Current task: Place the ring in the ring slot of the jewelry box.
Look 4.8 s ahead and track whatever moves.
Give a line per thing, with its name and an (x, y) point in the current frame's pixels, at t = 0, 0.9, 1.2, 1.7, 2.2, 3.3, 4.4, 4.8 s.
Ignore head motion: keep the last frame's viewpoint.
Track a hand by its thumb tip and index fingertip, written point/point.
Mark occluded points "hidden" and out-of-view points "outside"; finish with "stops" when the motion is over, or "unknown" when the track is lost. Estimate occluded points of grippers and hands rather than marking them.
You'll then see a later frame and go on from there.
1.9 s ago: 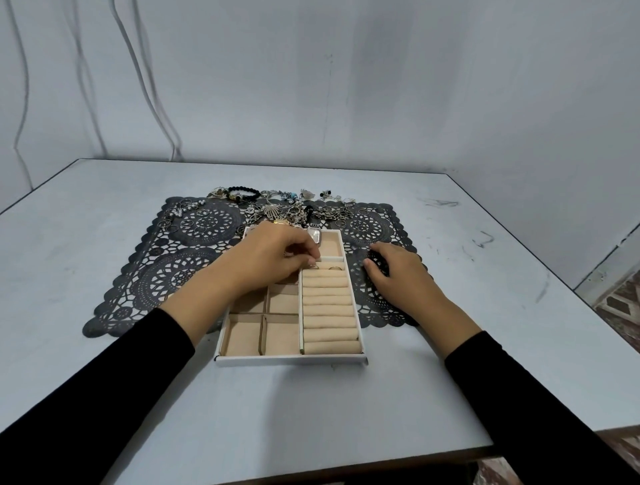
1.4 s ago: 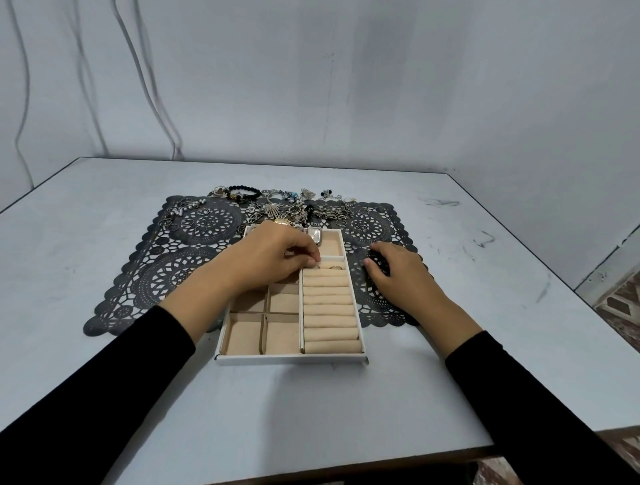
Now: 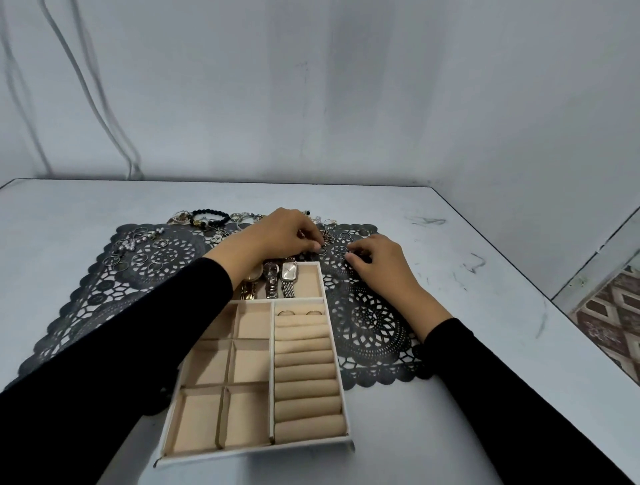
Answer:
thin gold ring: hidden hidden (344, 255) (343, 248) (331, 257) (312, 320) stops
thin gold ring: hidden hidden (323, 249) (315, 240) (283, 245) (273, 285) stops
left hand: (320, 246)/(324, 243) (322, 253)/(327, 248) (323, 254)/(327, 246) (313, 244)/(315, 238) (282, 248)/(281, 243) (270, 292)/(267, 282) stops
right hand: (347, 254)/(347, 248) (344, 258)/(347, 252) (344, 258)/(347, 254) (342, 252)/(343, 245) (336, 265)/(332, 256) (318, 321)/(311, 317) (317, 320)/(311, 319) (317, 315)/(312, 315)

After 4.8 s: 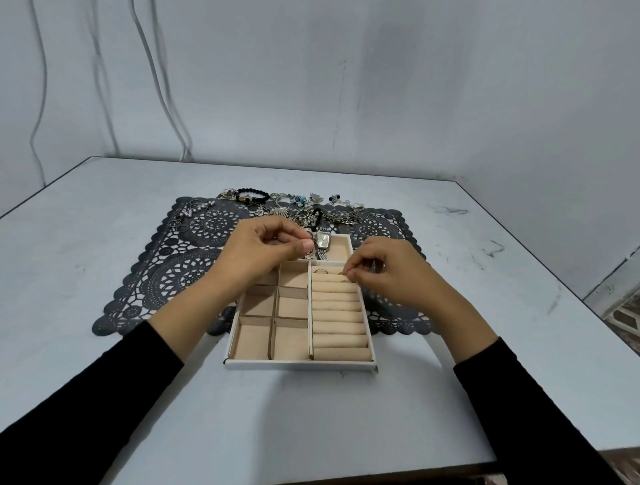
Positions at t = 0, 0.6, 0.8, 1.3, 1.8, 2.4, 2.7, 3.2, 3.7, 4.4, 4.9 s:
thin gold ring: (313, 242) (317, 246) (324, 258) (332, 278) (332, 279) (328, 282) (330, 280) (329, 280) (326, 279) (326, 279) (322, 282)
left hand: (309, 247)/(309, 238) (315, 253)/(313, 244) (321, 260)/(319, 251) (333, 278)/(332, 271) (334, 278)/(335, 273) (326, 281)/(333, 279) (328, 277)/(336, 273) (330, 277)/(332, 272) (326, 275)/(331, 273) (326, 276)/(332, 272) (351, 209)/(356, 206)
right hand: (349, 273)/(344, 272) (367, 250)/(361, 245) (385, 250)/(382, 242) (379, 266)/(380, 253) (379, 265)/(379, 252) (379, 264)/(380, 250) (379, 265)/(379, 253) (378, 265)/(379, 253) (378, 266)/(379, 253) (379, 264)/(380, 250) (387, 238)/(387, 226)

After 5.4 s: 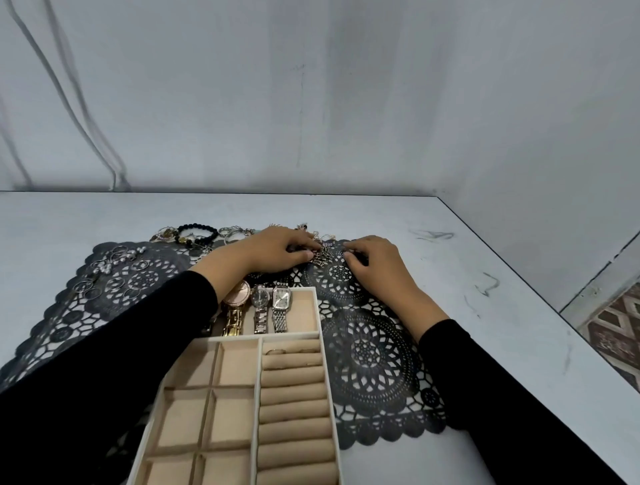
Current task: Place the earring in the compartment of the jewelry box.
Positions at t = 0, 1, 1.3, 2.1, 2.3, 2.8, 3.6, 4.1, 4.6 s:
silver dangling earring with black stone: hidden (301, 228) (303, 229) (299, 217) (297, 210) (279, 203) (213, 253) (196, 299) (183, 312)
beaded hoop earring: hidden (331, 240) (330, 241) (325, 241) (330, 236) (329, 221) (258, 283) (230, 369) (232, 373)
left hand: (313, 254)/(323, 245) (295, 233)/(300, 231) (294, 232)/(299, 229) (294, 212)/(297, 213) (293, 208)/(294, 207) (274, 202)/(275, 198) (204, 255)/(207, 248) (180, 301)/(188, 289) (169, 318)/(180, 300)
right hand: (346, 253)/(344, 245) (340, 240)/(333, 240) (340, 242)/(335, 241) (334, 240)/(328, 238) (338, 235)/(332, 233) (336, 220)/(336, 213) (272, 279)/(270, 267) (245, 351)/(236, 343) (236, 358)/(226, 359)

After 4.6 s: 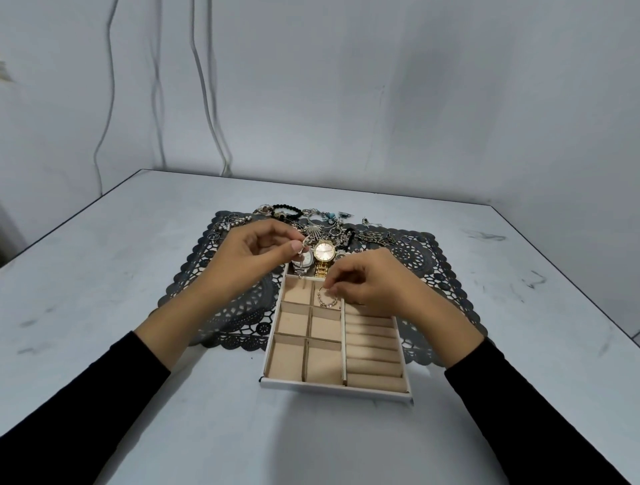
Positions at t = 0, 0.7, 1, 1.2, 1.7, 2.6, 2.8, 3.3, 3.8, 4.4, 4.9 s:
silver dangling earring with black stone: (303, 248) (301, 255) (300, 254) (301, 253) (305, 255) (305, 291) (302, 291) (301, 292) (297, 298) stops
left hand: (300, 246)/(302, 240) (299, 253)/(302, 246) (297, 252)/(300, 245) (298, 250)/(300, 243) (299, 254)/(304, 246) (300, 285)/(309, 279) (297, 286)/(307, 278) (296, 287)/(307, 278) (293, 275)/(302, 264) (280, 241)/(282, 221) (312, 219)/(315, 205)
right hand: (329, 290)/(324, 288) (327, 291)/(319, 291) (333, 281)/(326, 272) (369, 254)/(364, 244) (399, 282)/(402, 265) (399, 285)/(402, 273) (398, 284)/(401, 272) (398, 284)/(401, 272) (399, 280)/(402, 267) (388, 247)/(391, 233) (369, 221)/(368, 213)

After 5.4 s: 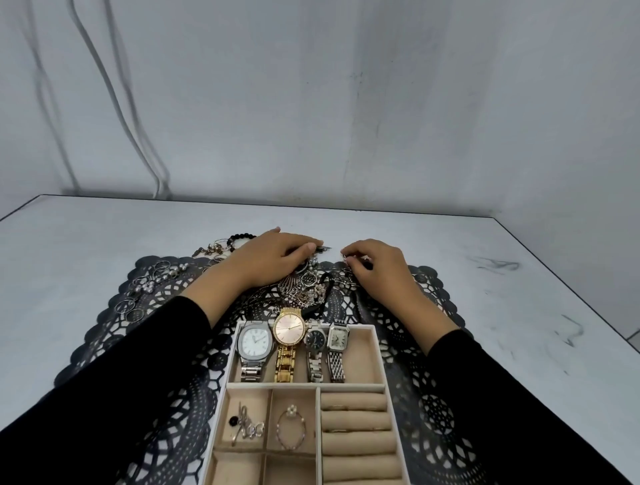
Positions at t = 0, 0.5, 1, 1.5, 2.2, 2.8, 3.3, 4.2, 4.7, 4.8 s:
silver dangling earring with black stone: (346, 259) (351, 253) (356, 248) (355, 239) (345, 251) (345, 297) (307, 376) (290, 421) stops
silver fan-shaped earring: (322, 249) (323, 254) (324, 253) (323, 244) (297, 255) (268, 296) (248, 330) stops
left hand: (314, 244)/(324, 241) (323, 252)/(325, 245) (318, 249)/(323, 246) (316, 242)/(318, 237) (290, 251)/(290, 243) (249, 299)/(256, 289) (225, 332)/(232, 317) (230, 343)/(237, 323) (229, 345)/(236, 327) (228, 347)/(235, 329)
right hand: (348, 257)/(341, 253) (358, 251)/(352, 248) (361, 244)/(357, 241) (361, 234)/(358, 228) (354, 247)/(351, 238) (355, 300)/(350, 282) (317, 381)/(307, 359) (299, 424)/(287, 415) (295, 417)/(278, 410) (294, 420)/(282, 408)

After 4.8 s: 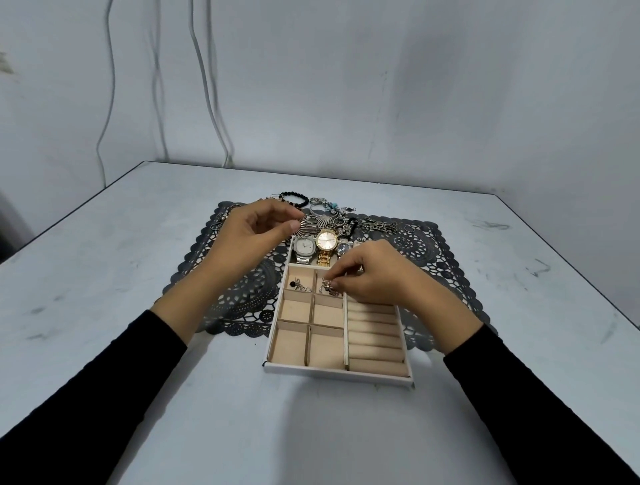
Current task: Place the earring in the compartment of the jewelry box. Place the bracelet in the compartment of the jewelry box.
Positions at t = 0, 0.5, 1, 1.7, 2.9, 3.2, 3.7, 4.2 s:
silver fan-shaped earring: (307, 226) (305, 242) (307, 250) (302, 282) stops
left hand: (297, 226)/(301, 217) (298, 238)/(303, 228) (298, 247)/(306, 239) (299, 275)/(310, 271) (279, 231)/(278, 213) (290, 214)/(291, 194) (299, 206)/(303, 197) (292, 204)/(297, 204)
right hand: (331, 280)/(324, 275) (389, 241)/(383, 235) (403, 271)/(406, 259) (403, 272)/(406, 260) (394, 242)/(398, 227) (379, 222)/(381, 209) (353, 212)/(344, 203) (354, 214)/(342, 210)

